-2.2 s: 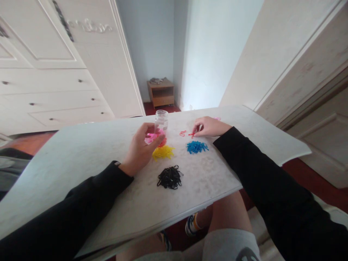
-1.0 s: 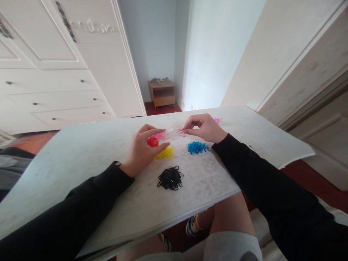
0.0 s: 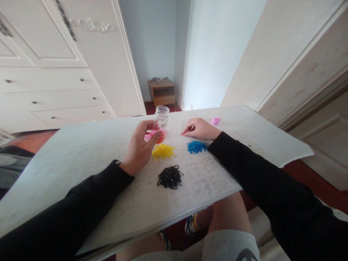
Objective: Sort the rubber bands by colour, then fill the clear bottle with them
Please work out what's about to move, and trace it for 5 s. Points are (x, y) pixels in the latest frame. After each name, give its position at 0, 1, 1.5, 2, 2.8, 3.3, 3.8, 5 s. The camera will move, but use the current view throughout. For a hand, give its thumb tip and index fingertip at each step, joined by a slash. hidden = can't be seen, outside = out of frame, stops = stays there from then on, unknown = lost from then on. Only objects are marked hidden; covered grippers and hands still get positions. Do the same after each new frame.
clear plastic bottle: (160, 125) (163, 133) (164, 132) (158, 123) (162, 127) (164, 129) (167, 136) (168, 138)
pinch of red rubber bands: (183, 133) (179, 129) (178, 129) hidden hidden hidden hidden hidden
pinch of blue rubber bands: hidden hidden hidden hidden hidden (195, 141) (193, 133) (188, 133)
single blue rubber band: hidden hidden hidden hidden hidden hidden (184, 141) (180, 148)
left hand: (161, 131)/(159, 126) (167, 139)/(165, 128) (166, 137)/(163, 128) (162, 131)/(156, 124) (164, 135)/(158, 127) (166, 136)/(161, 128) (169, 143)/(167, 132) (171, 144)/(169, 133)
right hand: (184, 135)/(183, 134) (179, 129)/(183, 128) (184, 123)/(184, 122) (189, 119)/(189, 118) (196, 147)/(195, 142) (196, 145)/(195, 143) (193, 137)/(196, 135) (187, 137)/(193, 130)

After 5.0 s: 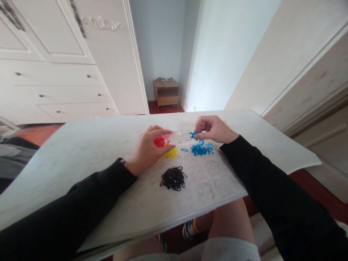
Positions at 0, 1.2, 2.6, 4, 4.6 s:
clear plastic bottle: (173, 138) (171, 136) (169, 133) (170, 134) (168, 125)
pinch of blue rubber bands: (194, 135) (186, 133) (180, 131) hidden hidden
single blue rubber band: (184, 149) (184, 149) (184, 149) (186, 129) hidden
left hand: (175, 145)/(174, 133) (174, 143)/(172, 132) (172, 139)/(168, 129) (172, 140)/(170, 129) (169, 133)/(163, 125)
right hand: (192, 138)/(198, 131) (188, 132)/(191, 132) (193, 125)/(197, 123) (188, 131)/(190, 130) (197, 148)/(196, 144)

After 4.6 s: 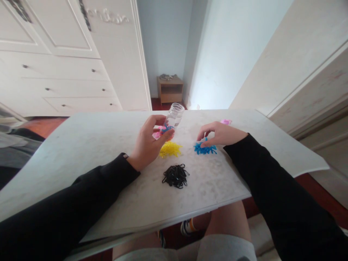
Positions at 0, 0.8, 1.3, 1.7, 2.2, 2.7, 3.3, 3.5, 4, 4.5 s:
clear plastic bottle: (172, 122) (175, 125) (176, 133) (176, 135) (176, 134) (176, 132) (171, 122) (171, 122) (172, 123) (173, 124)
pinch of blue rubber bands: hidden (201, 135) (201, 126) (192, 130) (188, 131) (185, 132) hidden hidden hidden hidden
left hand: (173, 130)/(167, 122) (174, 133)/(171, 124) (175, 138)/(175, 128) (177, 140)/(177, 130) (177, 139)/(177, 129) (177, 138)/(176, 128) (172, 131)/(167, 121) (172, 131)/(167, 121) (174, 132)/(168, 123) (174, 134)/(169, 123)
right hand: (201, 146)/(199, 142) (199, 139)/(200, 138) (198, 129)/(200, 127) (192, 132)/(195, 131) (193, 131)/(195, 132) (195, 126)/(200, 127) (199, 124)/(199, 125) (197, 136)/(197, 137) (198, 153)/(201, 153) (197, 139)/(200, 141)

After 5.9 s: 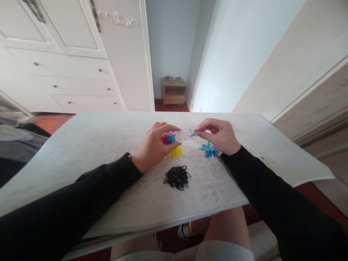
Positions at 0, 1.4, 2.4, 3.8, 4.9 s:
clear plastic bottle: (178, 136) (169, 120) (171, 125) (172, 126) (173, 126)
left hand: (180, 142)/(181, 132) (170, 127)/(165, 113) (173, 131)/(169, 123) (175, 133)/(170, 124) (175, 133)/(171, 124)
right hand: (194, 133)/(197, 132) (207, 120)/(206, 123) (210, 144)/(208, 144) (210, 145)/(205, 145) (205, 150)/(206, 146)

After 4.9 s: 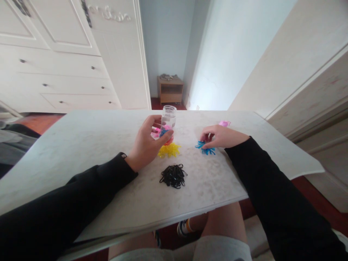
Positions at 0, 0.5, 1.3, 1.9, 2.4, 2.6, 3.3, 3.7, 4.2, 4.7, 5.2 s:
clear plastic bottle: (168, 125) (168, 124) (176, 136) (177, 137) (177, 135) (168, 121) (171, 124) (171, 124) (172, 126) (176, 137) (177, 138)
pinch of blue rubber bands: (201, 144) (199, 143) (195, 129) (188, 136) (184, 136) hidden hidden hidden hidden hidden hidden
pinch of blue rubber bands: hidden hidden hidden hidden hidden hidden hidden (203, 142) (200, 137) (195, 132) (190, 136)
left hand: (170, 131)/(167, 123) (171, 131)/(166, 122) (175, 142)/(179, 130) (177, 143)/(180, 131) (177, 141)/(178, 129) (170, 132)/(168, 120) (172, 134)/(170, 123) (172, 134)/(170, 123) (173, 134)/(172, 123) (177, 142)/(180, 130) (176, 143)/(181, 132)
right hand: (202, 148)/(202, 144) (203, 143)/(204, 143) (198, 129)/(199, 131) (190, 134)/(193, 134) (196, 126)/(195, 128) (198, 129)/(197, 130) (205, 138)/(207, 140) (200, 146)/(207, 144) (201, 141)/(204, 141) (194, 136)/(198, 135) (191, 138)/(192, 137)

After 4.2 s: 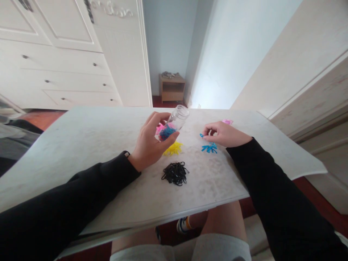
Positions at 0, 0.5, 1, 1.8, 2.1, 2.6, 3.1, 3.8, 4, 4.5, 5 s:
clear plastic bottle: (175, 123) (178, 135) (179, 136) (179, 136) (177, 127) (178, 125) (178, 125) (180, 132) (180, 133) stops
pinch of blue rubber bands: (202, 136) (197, 130) (192, 134) (189, 134) (186, 125) hidden hidden hidden hidden hidden hidden
pinch of blue rubber bands: hidden hidden hidden hidden hidden (207, 148) (205, 135) (202, 129) (201, 128) (194, 134) (187, 137)
left hand: (175, 132)/(174, 121) (179, 140)/(182, 128) (178, 141)/(183, 130) (180, 141)/(183, 129) (179, 135)/(178, 124) (178, 133)/(176, 123) (178, 134)/(176, 124) (180, 138)/(182, 124) (179, 139)/(182, 126) stops
right hand: (203, 139)/(206, 139) (196, 134)/(201, 133) (194, 136)/(194, 135) (195, 132)/(196, 130) (202, 127)/(204, 128) (206, 150)/(208, 148) (205, 139)/(207, 139) (202, 133)/(205, 130) (200, 131)/(202, 130) (194, 136)/(199, 134) (198, 132)/(197, 133)

